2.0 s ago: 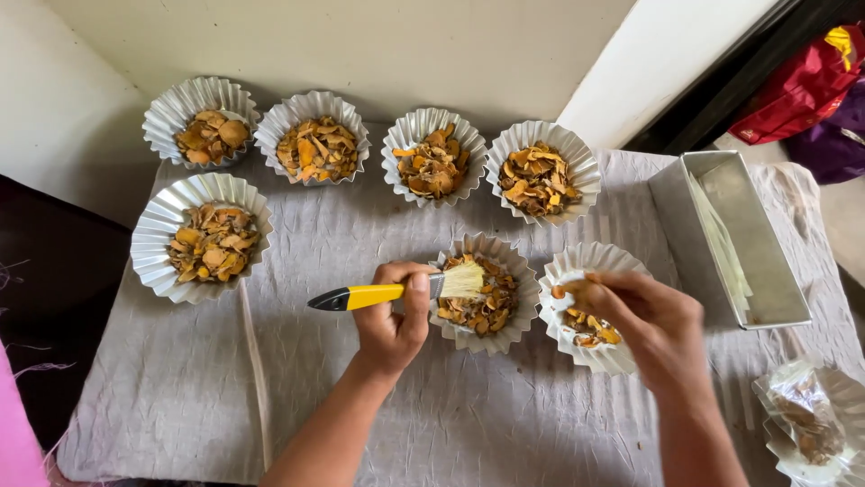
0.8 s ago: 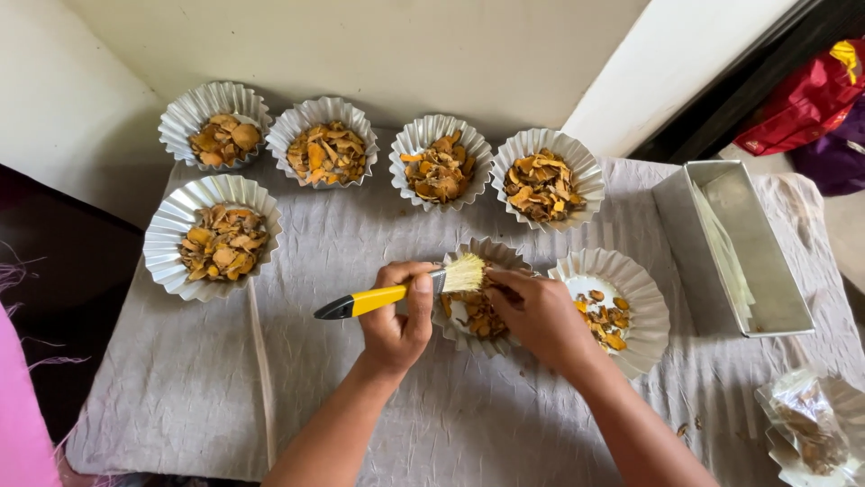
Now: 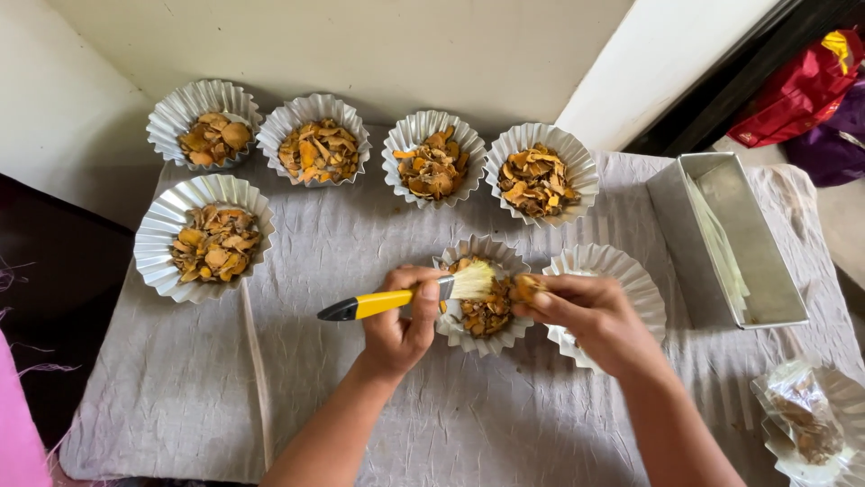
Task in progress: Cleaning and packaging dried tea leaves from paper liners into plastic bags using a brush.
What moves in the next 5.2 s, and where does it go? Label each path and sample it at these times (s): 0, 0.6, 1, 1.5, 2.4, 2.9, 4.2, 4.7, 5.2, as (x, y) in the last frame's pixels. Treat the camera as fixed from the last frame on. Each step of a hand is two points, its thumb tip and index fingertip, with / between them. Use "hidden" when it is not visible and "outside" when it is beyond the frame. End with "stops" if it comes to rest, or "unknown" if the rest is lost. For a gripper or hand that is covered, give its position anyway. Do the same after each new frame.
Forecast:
yellow-handled brush: (404, 296) (399, 292) (398, 295) (409, 291) (390, 289) (390, 286) (388, 284) (396, 286) (417, 294)
left hand: (431, 288)/(441, 278) (424, 286)/(428, 268) (426, 287)/(430, 272) (432, 290)/(444, 282) (413, 279)/(422, 270) (416, 276)/(424, 266) (411, 273)/(417, 259) (421, 275)/(423, 261) (444, 289)/(450, 280)
right hand: (536, 295)/(524, 282) (498, 321)/(492, 293) (497, 305)/(504, 306) (519, 262)/(512, 257) (576, 308)/(569, 284) (481, 298)/(487, 297) (466, 323)/(475, 275) (483, 293)/(484, 287) (507, 276)/(508, 264)

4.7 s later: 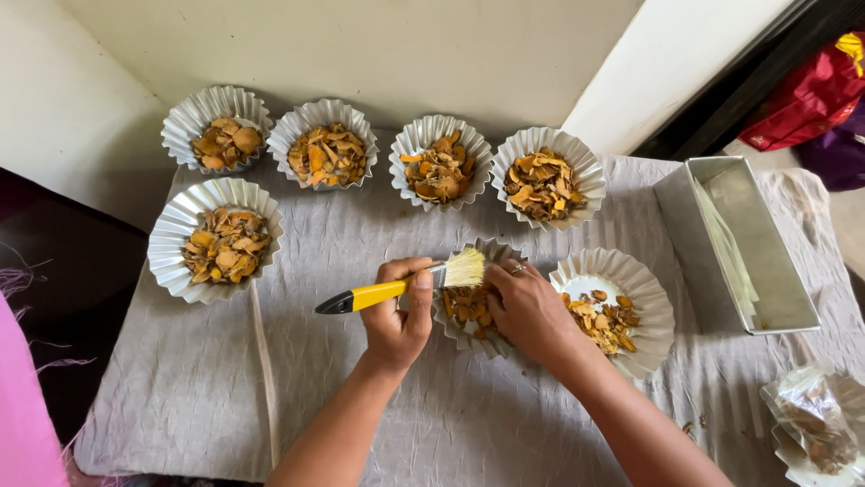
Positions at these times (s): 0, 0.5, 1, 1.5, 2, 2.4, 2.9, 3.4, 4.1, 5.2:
yellow-handled brush: (400, 287) (421, 294) (405, 283) (395, 281) (398, 284) (404, 292) (423, 292) (413, 276) (403, 271) (393, 280)
pinch of dried orange pieces: hidden (508, 273) (581, 267) hidden hidden hidden hidden hidden hidden hidden
left hand: (425, 276)/(427, 262) (448, 289)/(453, 280) (432, 276)/(439, 266) (418, 269)/(422, 254) (421, 272)/(426, 258) (429, 285)/(437, 276) (447, 288)/(450, 273) (434, 267)/(440, 257) (426, 260)/(431, 251) (413, 266)/(428, 264)
right hand: (487, 294)/(489, 288) (511, 277)/(511, 265) (584, 285)/(591, 266) (483, 312)/(486, 286) (487, 302)/(483, 285) (510, 289)/(503, 274) (606, 333)/(607, 304) (508, 328)/(507, 315) (488, 303)/(495, 305) (533, 291)/(526, 280)

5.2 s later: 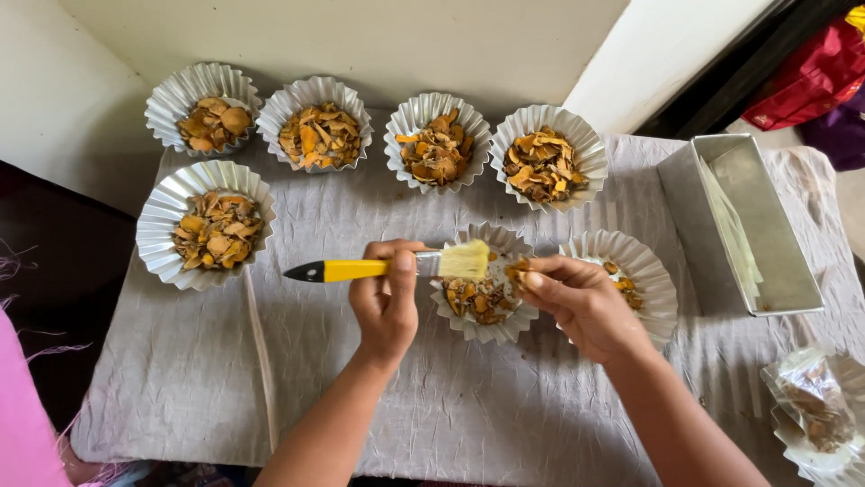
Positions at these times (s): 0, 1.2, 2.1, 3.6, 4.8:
yellow-handled brush: (387, 266) (386, 252) (389, 254) (385, 286) (410, 258)
left hand: (407, 253)/(424, 250) (393, 246)/(407, 221) (402, 249)/(410, 224) (401, 282)/(417, 261) (425, 256)/(433, 235)
right hand: (532, 277)/(525, 265) (449, 306)/(448, 280) (481, 298)/(483, 276) (604, 303)/(599, 280) (500, 309)/(498, 289)

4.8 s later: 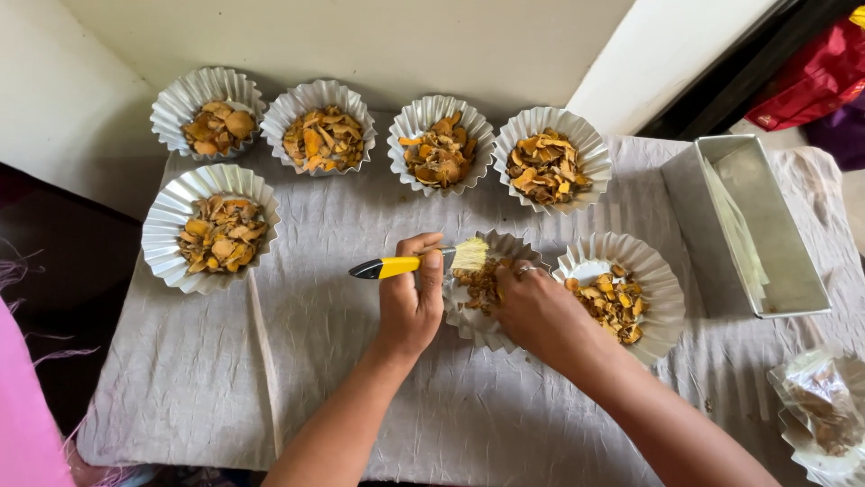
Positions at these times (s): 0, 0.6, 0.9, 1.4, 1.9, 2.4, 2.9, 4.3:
yellow-handled brush: (418, 261) (403, 261) (401, 263) (404, 281) (399, 259) (400, 253) (483, 298) (395, 254)
pinch of dried orange pieces: hidden hidden hidden (509, 270) (501, 282) (615, 293) hidden hidden
left hand: (432, 259)/(440, 238) (414, 255)/(423, 237) (414, 255)/(423, 236) (416, 274)/(438, 256) (412, 251)/(432, 254) (412, 245)/(430, 248) (506, 306)/(498, 296) (406, 248)/(417, 228)
right hand: (506, 312)/(504, 293) (474, 295)/(475, 286) (491, 298)/(492, 297) (505, 266)/(498, 252) (517, 284)/(508, 272) (628, 315)/(621, 294) (610, 307)/(600, 278) (489, 290)/(484, 292)

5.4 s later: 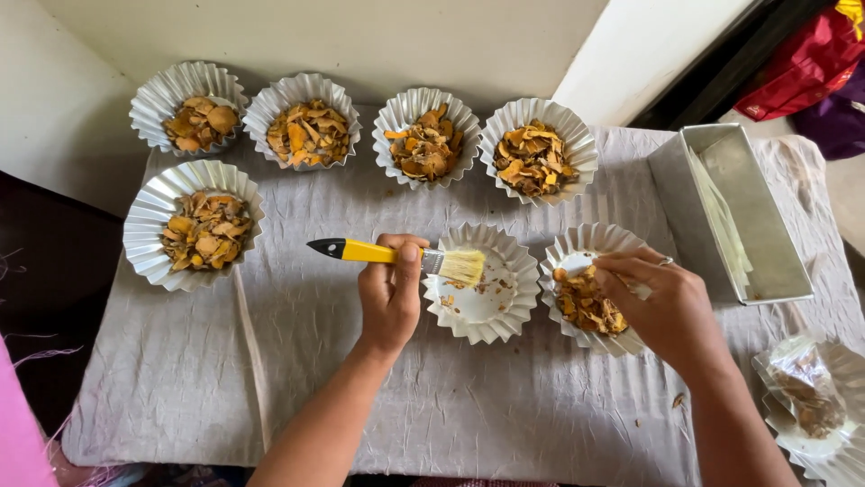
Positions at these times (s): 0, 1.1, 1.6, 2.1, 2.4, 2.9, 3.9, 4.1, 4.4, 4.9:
yellow-handled brush: (396, 256) (319, 259) (345, 254) (271, 144) stops
fluted metal cup: (481, 284) (601, 339) (653, 369) (701, 398) (729, 415) stops
fluted metal cup: (601, 289) (601, 289) (601, 289) (601, 289) (601, 289) (494, 264) (460, 265) (460, 265) (449, 263) (445, 261)
empty clear plastic bag: hidden hidden hidden hidden hidden hidden hidden (732, 225) (787, 163) (569, 308)
left hand: (410, 251)/(427, 254) (322, 250)/(347, 247) (348, 241)/(376, 248) (274, 157)/(271, 133) (276, 158)/(281, 137) (393, 250)/(397, 226) (427, 324)/(417, 297) (421, 324)/(412, 296) (423, 327)/(408, 294) (537, 338)/(558, 309)
right hand: (602, 282)/(597, 263) (593, 437)/(592, 412) unknown

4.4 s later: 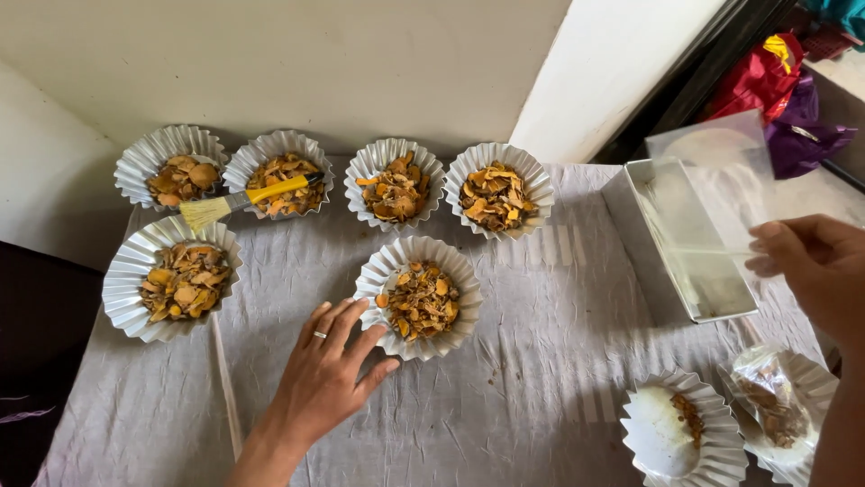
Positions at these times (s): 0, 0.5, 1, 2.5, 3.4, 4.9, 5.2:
empty clear plastic bag: (714, 189) (529, 334) (499, 348) (499, 339) (493, 363) (504, 310) (505, 276)
left hand: (396, 362)/(380, 331) (499, 365)/(512, 336) (497, 402)/(505, 329) (488, 359)/(488, 361) (478, 371)/(527, 326) (436, 332)/(444, 304) (447, 371)/(450, 348)
right hand: (765, 228)/(756, 231) (595, 351)/(570, 367) (455, 405)/(540, 277) (471, 427)/(518, 315) (473, 405)/(507, 346) (491, 339)/(511, 270) (495, 305)/(501, 236)

